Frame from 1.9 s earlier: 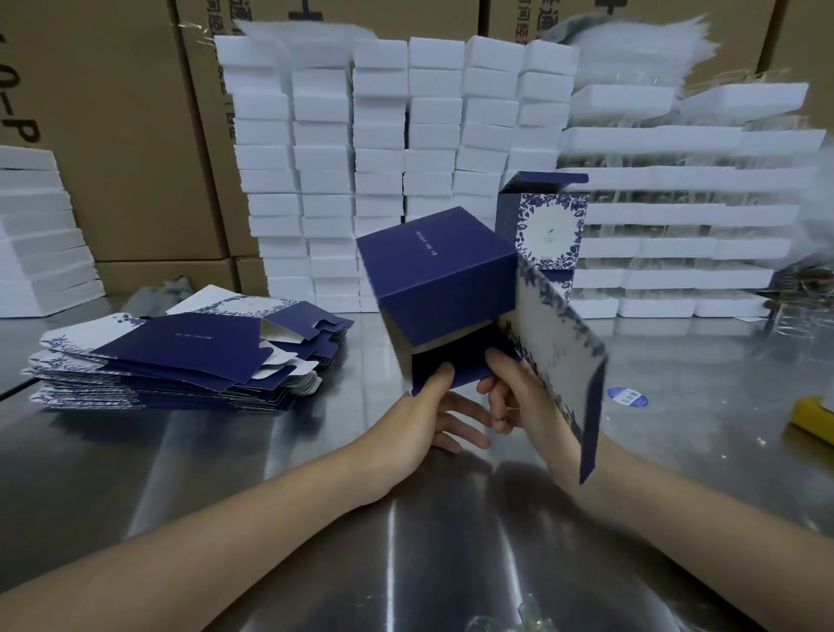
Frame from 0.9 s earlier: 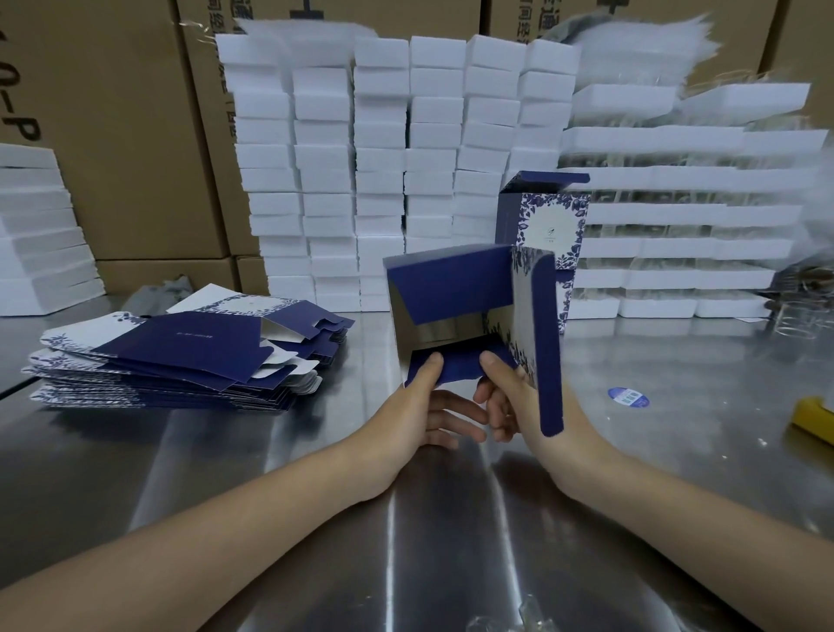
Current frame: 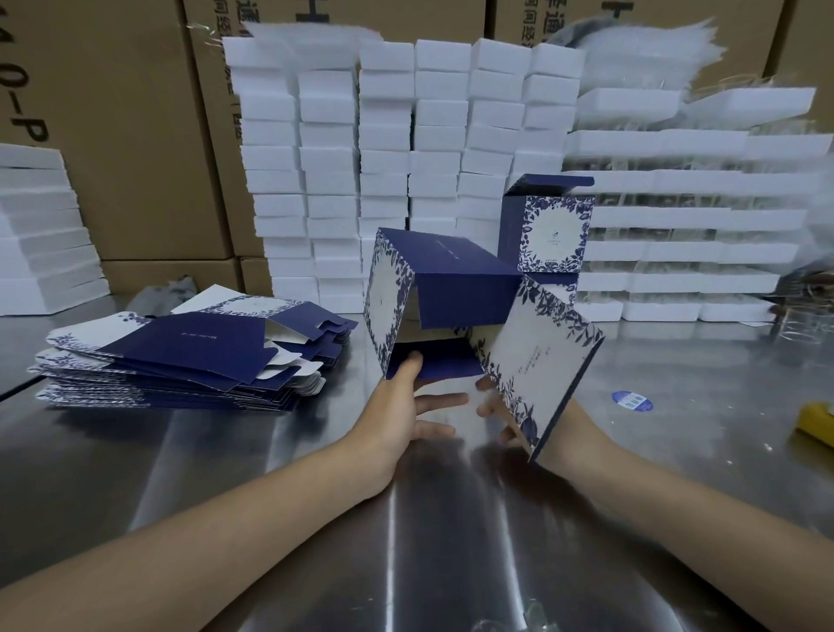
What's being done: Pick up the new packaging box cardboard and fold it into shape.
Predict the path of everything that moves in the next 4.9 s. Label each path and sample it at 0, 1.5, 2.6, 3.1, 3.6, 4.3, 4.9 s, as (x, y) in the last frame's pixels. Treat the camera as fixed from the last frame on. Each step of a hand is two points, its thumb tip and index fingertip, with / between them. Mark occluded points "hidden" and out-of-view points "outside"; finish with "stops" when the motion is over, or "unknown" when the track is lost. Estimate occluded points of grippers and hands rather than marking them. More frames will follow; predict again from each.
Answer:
navy and white floral cardboard box: (446, 302) (517, 318) (475, 299) (463, 308) (469, 313) (462, 325) (475, 319)
left hand: (416, 352)/(438, 355) (472, 416)/(464, 321) (443, 372)/(463, 404) (434, 381)/(452, 394) (435, 378)/(454, 402) (438, 383)/(450, 402) unknown
right hand: (479, 398)/(478, 396) (518, 372)/(493, 376) (475, 369)/(471, 398) (481, 365)/(478, 403) (460, 376)/(466, 411) (461, 374)/(462, 420) (462, 374)/(453, 414)

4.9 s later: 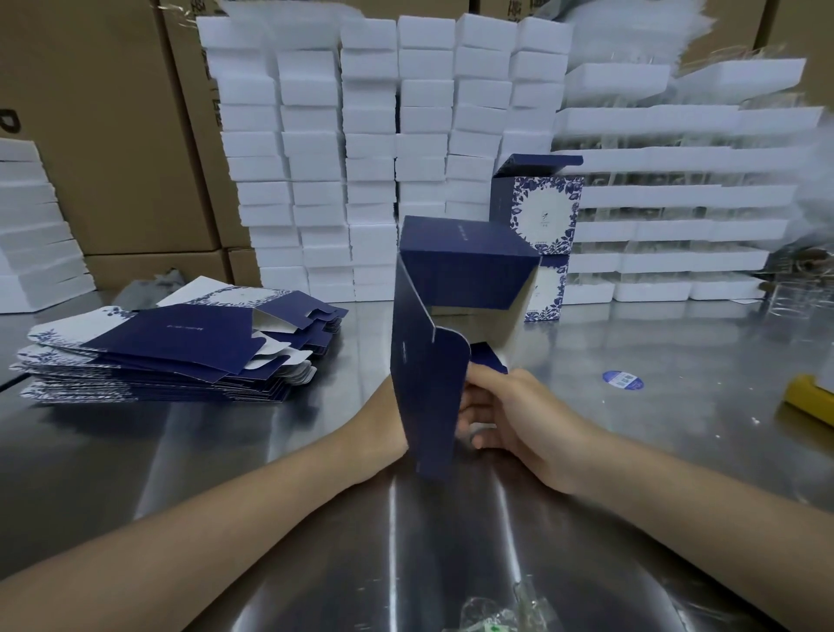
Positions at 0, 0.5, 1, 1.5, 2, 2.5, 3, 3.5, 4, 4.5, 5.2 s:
navy and white floral cardboard box: (463, 302) (459, 297) (485, 294) (467, 309) (431, 312) (445, 323) (445, 313) (449, 352) (450, 363) stops
right hand: (451, 358)/(443, 398) (474, 344)/(467, 381) (518, 325)/(493, 329) (507, 323)/(527, 268) (519, 315)/(490, 275) (463, 373)/(459, 330) (507, 311)/(497, 267) (482, 335)/(480, 294) (486, 332)/(478, 315) (486, 330)/(478, 319) (488, 323)/(483, 324)

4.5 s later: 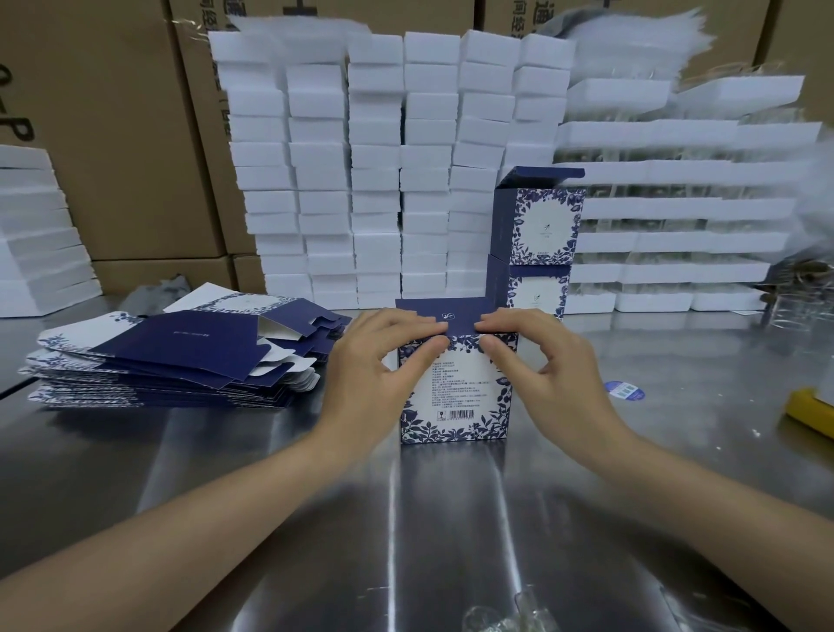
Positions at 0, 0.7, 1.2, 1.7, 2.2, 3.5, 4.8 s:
navy and white floral cardboard box: (453, 371) (457, 369) (460, 369) (453, 362) (450, 363) (448, 348) (450, 346)
left hand: (438, 341)/(441, 324) (419, 334)/(432, 319) (418, 345)/(431, 320) (408, 334)/(422, 316) (412, 331)/(426, 318) (431, 363)/(429, 340) (434, 367)/(441, 354)
right hand: (489, 339)/(481, 329) (490, 333)/(486, 334) (499, 336)/(502, 337) (494, 344)/(490, 306) (507, 327)/(487, 315) (475, 372)/(470, 341) (478, 378)/(473, 356)

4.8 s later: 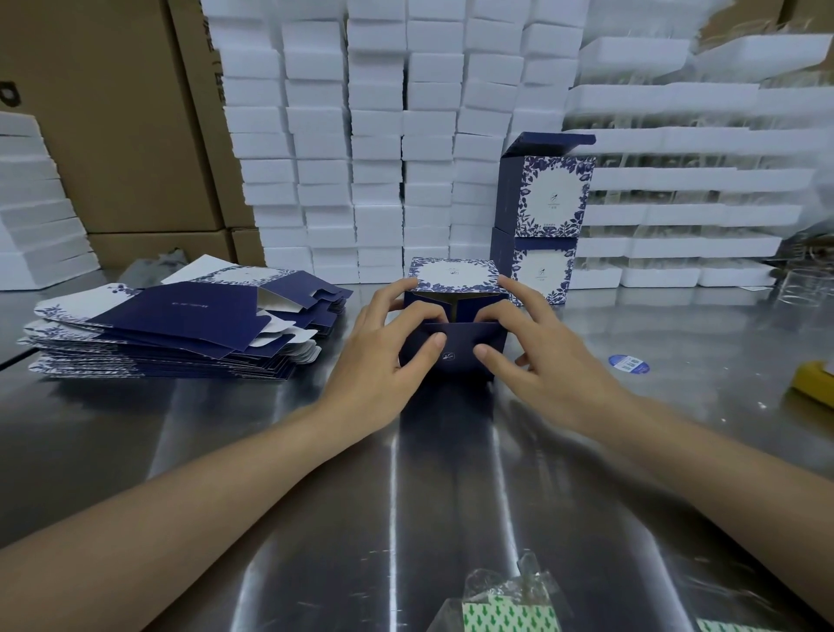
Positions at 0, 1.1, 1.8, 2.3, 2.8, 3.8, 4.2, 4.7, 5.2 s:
left hand: (437, 338)/(444, 325) (433, 358)/(442, 321) stops
right hand: (481, 349)/(477, 327) (482, 363)/(478, 330) stops

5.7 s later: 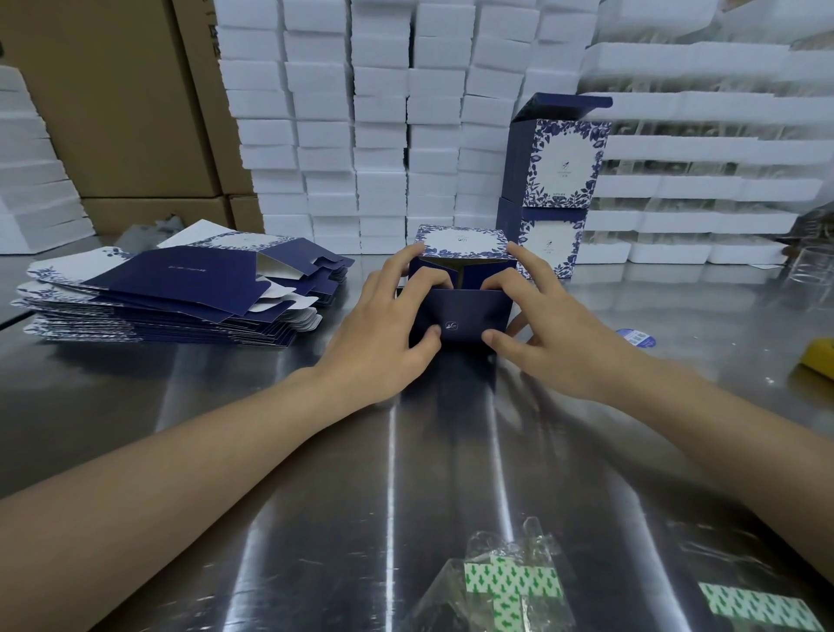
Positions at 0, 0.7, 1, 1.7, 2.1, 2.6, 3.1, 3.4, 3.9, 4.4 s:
left hand: (434, 329)/(445, 288) (434, 329)/(445, 286) (434, 330)/(443, 286) (435, 330)/(444, 285) (434, 330)/(445, 285) (436, 330)/(445, 286) (435, 331)/(445, 287) (438, 303)/(448, 294) (452, 314)/(452, 302) (433, 300)/(441, 256)
right hand: (488, 335)/(484, 299) (487, 336)/(483, 299) (488, 337)/(484, 300) (488, 336)/(484, 297) (487, 336)/(483, 299) (487, 336)/(483, 297) (491, 316)/(485, 302) (493, 307)/(491, 316) (493, 296)/(486, 277) (503, 297)/(498, 270)

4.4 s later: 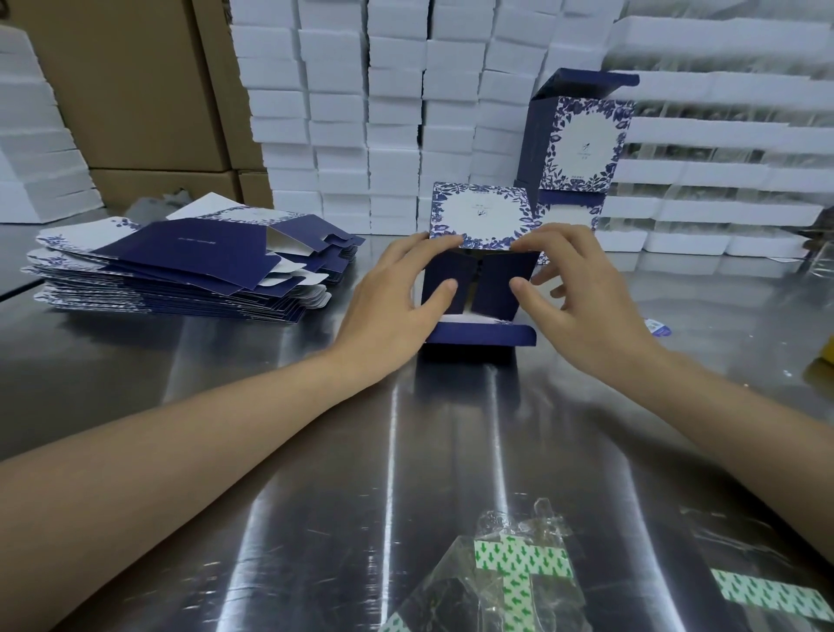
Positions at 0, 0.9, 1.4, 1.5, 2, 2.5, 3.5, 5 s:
navy and white floral cardboard box: (477, 261) (474, 272) (466, 268) (473, 273) (477, 257) (478, 275) (481, 288) (476, 300)
left hand: (446, 280)/(456, 235) (415, 244)/(426, 221) (416, 251)/(427, 228) (409, 244)/(429, 223) (423, 245)/(421, 188) (418, 229)/(437, 219) (451, 252)/(461, 241) (406, 215)/(437, 216)
right hand: (518, 280)/(514, 251) (549, 278)/(523, 223) (510, 331)/(511, 233) (515, 303)/(517, 233) (507, 286)/(516, 229) (508, 273)/(513, 226) (532, 242)/(510, 235) (528, 281)/(515, 242)

